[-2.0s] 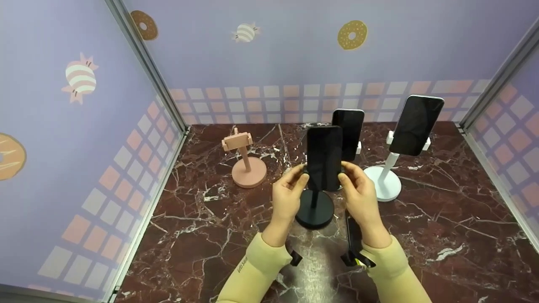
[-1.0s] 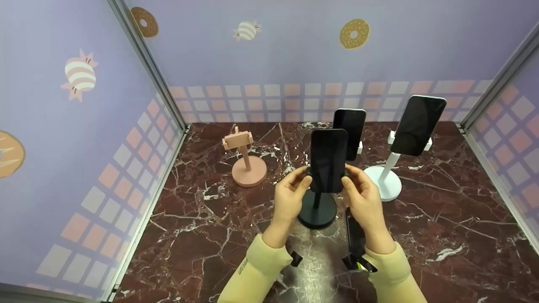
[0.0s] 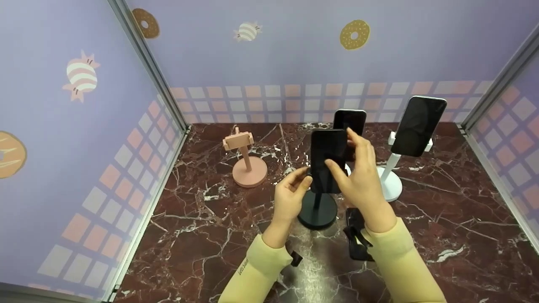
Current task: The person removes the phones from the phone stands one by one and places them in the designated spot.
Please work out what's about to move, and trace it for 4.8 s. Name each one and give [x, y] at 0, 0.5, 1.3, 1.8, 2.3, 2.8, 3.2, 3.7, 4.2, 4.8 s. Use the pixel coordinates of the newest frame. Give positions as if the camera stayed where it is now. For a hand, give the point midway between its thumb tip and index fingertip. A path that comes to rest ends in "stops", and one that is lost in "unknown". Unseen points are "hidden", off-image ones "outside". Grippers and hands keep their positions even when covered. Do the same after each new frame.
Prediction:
right hand: [334, 141] [318, 136] [301, 135] [302, 140] [307, 141] [309, 140] stops

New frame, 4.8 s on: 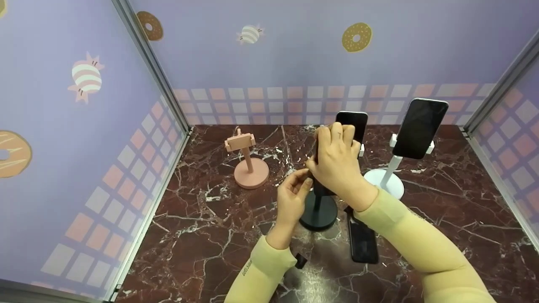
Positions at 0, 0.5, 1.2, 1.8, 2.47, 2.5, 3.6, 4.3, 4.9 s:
black smartphone: [331, 162] [332, 163] [333, 164] [334, 165] [330, 168] [330, 168] [328, 178] [333, 182] [342, 183]
right hand: [313, 145] [314, 144] [319, 144] [318, 146] [316, 148] [315, 148] [313, 161] [321, 164] [330, 165]

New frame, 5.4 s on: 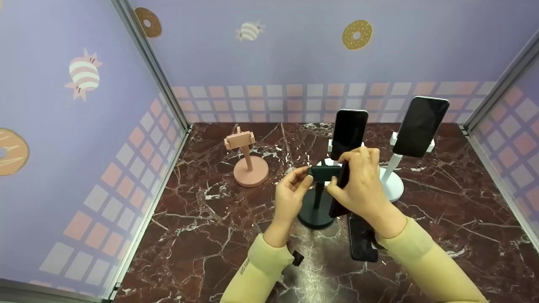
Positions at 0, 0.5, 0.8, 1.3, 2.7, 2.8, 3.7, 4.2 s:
black smartphone: [349, 185] [356, 189] [360, 191] [366, 195] [383, 210] [384, 210] [388, 223] [390, 229]
left hand: [308, 169] [308, 170] [308, 170] [302, 167] [319, 178] stops
right hand: [337, 165] [346, 168] [350, 171] [357, 175] [370, 189] [370, 190] [373, 201] [376, 206]

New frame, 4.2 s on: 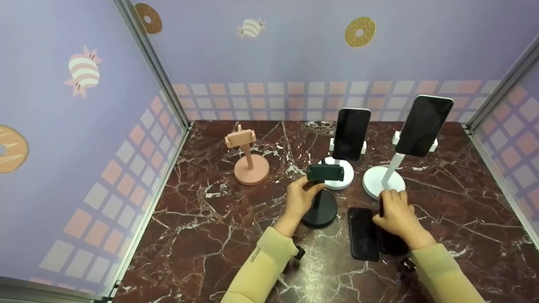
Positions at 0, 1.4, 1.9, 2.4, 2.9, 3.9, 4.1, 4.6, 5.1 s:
dark green phone stand: [318, 196] [294, 168] [289, 156] stops
left hand: [320, 179] [293, 150] [287, 138] stops

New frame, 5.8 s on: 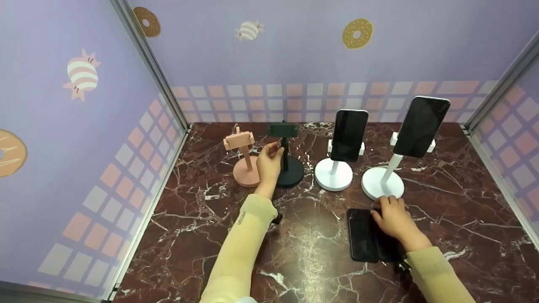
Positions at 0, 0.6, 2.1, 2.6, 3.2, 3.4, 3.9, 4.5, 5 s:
black smartphone with pale edges: [349, 136] [349, 136] [349, 136] [349, 136] [348, 135] [348, 136] [345, 141] [337, 157] [335, 167]
short white phone stand: [334, 167] [334, 167] [334, 167] [335, 167] [335, 167] [335, 167] [331, 175] [324, 190] [323, 195]
left hand: [278, 142] [285, 148] [327, 142] [328, 140] [329, 140] [328, 141] [324, 146] [316, 163] [314, 171]
right hand: [372, 204] [371, 187] [361, 145] [357, 143] [356, 143] [355, 144] [352, 148] [345, 165] [343, 174]

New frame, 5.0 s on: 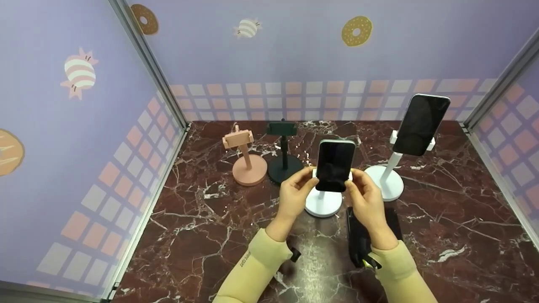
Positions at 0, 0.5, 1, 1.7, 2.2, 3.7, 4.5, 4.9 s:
right hand: [343, 173] [343, 174] [343, 171] [345, 158] [334, 150] [309, 147] [319, 147] [319, 147]

